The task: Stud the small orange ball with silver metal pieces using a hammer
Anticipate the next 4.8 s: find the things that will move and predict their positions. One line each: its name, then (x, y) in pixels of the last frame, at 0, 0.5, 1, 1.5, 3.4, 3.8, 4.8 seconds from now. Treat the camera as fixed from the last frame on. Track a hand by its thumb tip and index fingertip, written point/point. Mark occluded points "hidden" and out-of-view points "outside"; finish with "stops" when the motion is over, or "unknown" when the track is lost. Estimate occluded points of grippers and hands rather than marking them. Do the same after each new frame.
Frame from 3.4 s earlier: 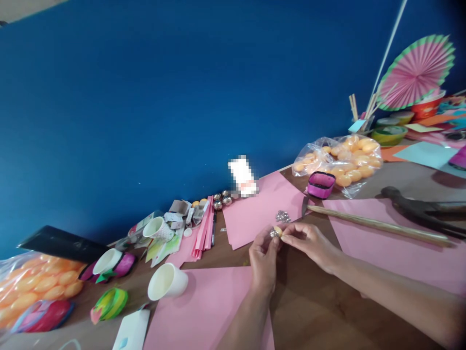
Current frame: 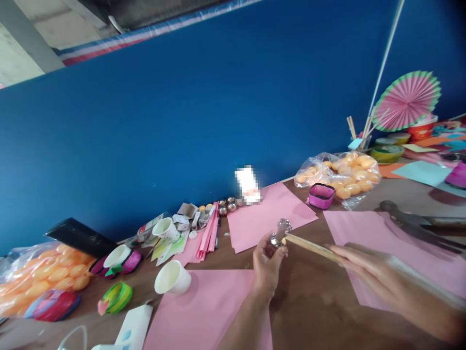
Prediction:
small orange ball with silver studs: (277, 241) (277, 241) (275, 241) (267, 237) (277, 241) stops
small hammer with light wooden handle: hidden (343, 259) (341, 262) (335, 265) (338, 260) (337, 266) (384, 240)
left hand: (284, 247)/(274, 230) (282, 245)/(277, 236) (277, 244)/(271, 239) (269, 239)/(269, 237) (284, 249)/(271, 237) (283, 248)/(272, 235) (277, 243)/(272, 234)

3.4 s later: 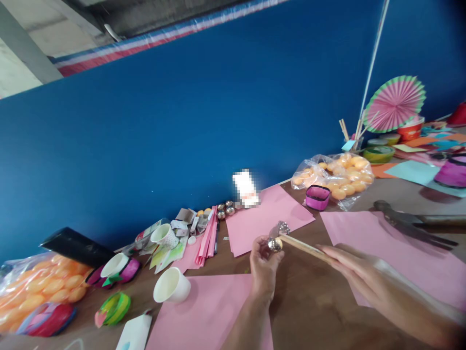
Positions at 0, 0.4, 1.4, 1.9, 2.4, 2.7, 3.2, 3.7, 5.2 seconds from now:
small hammer with light wooden handle: (335, 262) (334, 267) (378, 240) (375, 237) (372, 234) stops
left hand: (283, 252)/(270, 240) (282, 251)/(270, 239) (276, 247)/(270, 238) (277, 246)/(271, 238) (269, 245)/(265, 235) (268, 244)/(266, 236) (269, 245)/(265, 235) (270, 244)/(269, 237) (274, 245)/(273, 238)
right hand: (339, 265)/(319, 252) (338, 269)/(318, 256) (363, 239)/(344, 225) unknown

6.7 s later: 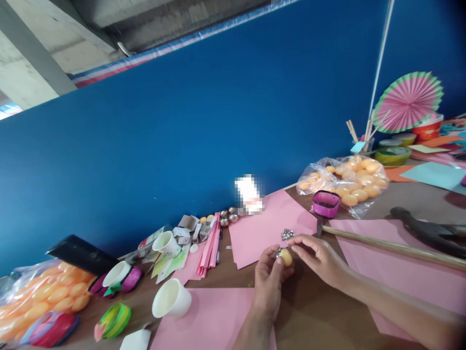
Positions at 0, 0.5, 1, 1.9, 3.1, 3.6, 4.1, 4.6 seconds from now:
left hand: (280, 258)/(279, 249) (279, 257)/(279, 249) (279, 258)/(279, 249) (278, 258)/(279, 249) (279, 258)/(279, 249) (282, 260)/(274, 244) (282, 259)/(275, 243) (283, 259)/(274, 240)
right hand: (295, 248)/(291, 246) (295, 248)/(290, 247) (294, 249)/(289, 247) (295, 249)/(294, 251) (294, 251)/(293, 252) (294, 248)/(292, 249) (292, 251)/(294, 256) (291, 253)/(292, 259)

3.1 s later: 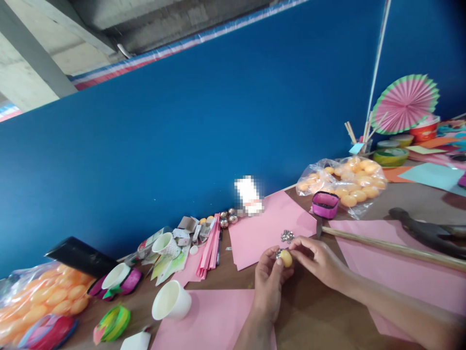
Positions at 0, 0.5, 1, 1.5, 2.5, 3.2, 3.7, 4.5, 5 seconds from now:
small orange ball with silver studs: (285, 259) (283, 255) (281, 253) (282, 253) (282, 254) (282, 254) (282, 253) (282, 257) (276, 255)
small hammer with light wooden handle: (389, 247) (389, 247) (389, 247) (389, 247) (389, 247) (389, 247) (389, 247) (389, 247) (378, 262)
left hand: (279, 259)/(278, 250) (282, 261)/(274, 245) (282, 260)/(275, 244) (283, 260)/(273, 241) (285, 259)/(276, 243) (285, 261)/(278, 242) (285, 260)/(278, 241) (280, 258)/(276, 245) (269, 256)/(269, 246)
right hand: (294, 251)/(293, 252) (294, 249)/(292, 250) (292, 252)/(293, 257) (290, 254)/(291, 260) (291, 256)/(294, 262) (291, 257)/(294, 259) (290, 257)/(292, 259) (291, 251)/(288, 247) unknown

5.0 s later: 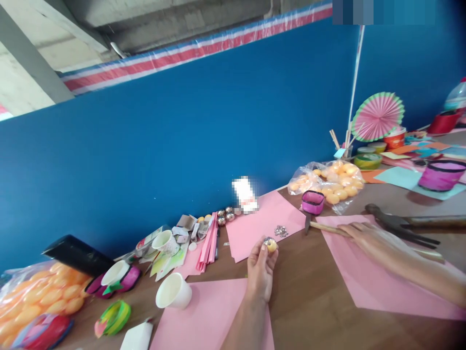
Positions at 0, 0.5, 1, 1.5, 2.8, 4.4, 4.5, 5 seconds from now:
small hammer with light wooden handle: (356, 246) (344, 258) (331, 265) (332, 266) (348, 249) (353, 236) stops

